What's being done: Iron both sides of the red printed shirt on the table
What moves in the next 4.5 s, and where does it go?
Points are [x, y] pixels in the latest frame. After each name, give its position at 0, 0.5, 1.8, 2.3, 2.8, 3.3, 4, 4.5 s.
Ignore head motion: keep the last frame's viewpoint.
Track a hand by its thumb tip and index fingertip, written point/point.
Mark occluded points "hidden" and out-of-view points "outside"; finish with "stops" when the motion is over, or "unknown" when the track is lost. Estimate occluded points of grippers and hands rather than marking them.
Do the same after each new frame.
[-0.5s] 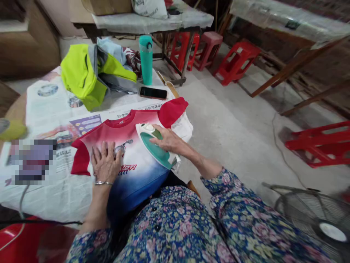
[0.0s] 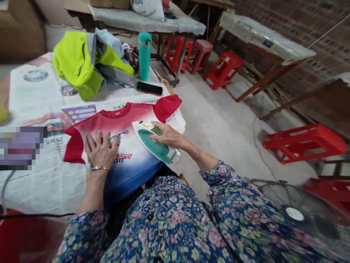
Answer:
green and white iron: [154, 142] [152, 154] hidden [176, 139] [161, 158] [149, 157] [149, 165] [129, 172]
left hand: [114, 140]/[108, 132] [114, 139]/[107, 131] [114, 138]/[106, 130] [114, 137]/[107, 129] [115, 137]/[108, 129] [117, 137]/[109, 129] [109, 137]/[111, 131] [107, 140]/[110, 133]
right hand: [147, 137]/[145, 125] [154, 162]/[135, 150] unknown

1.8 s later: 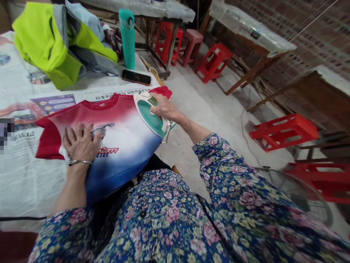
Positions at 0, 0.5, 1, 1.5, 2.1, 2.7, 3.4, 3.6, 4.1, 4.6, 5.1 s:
green and white iron: hidden [165, 131] [151, 151] [138, 150] [138, 159] [115, 167] [118, 181] [112, 180] [109, 179] [120, 169] [125, 155]
left hand: [99, 133]/[91, 124] [99, 132]/[92, 124] [100, 131]/[93, 124] [102, 131]/[93, 123] [93, 132]/[96, 126] [91, 135]/[95, 128] [93, 136]/[95, 128] [92, 137]/[96, 129] [92, 136]/[96, 128] [91, 138]/[96, 130] [85, 136]/[93, 129]

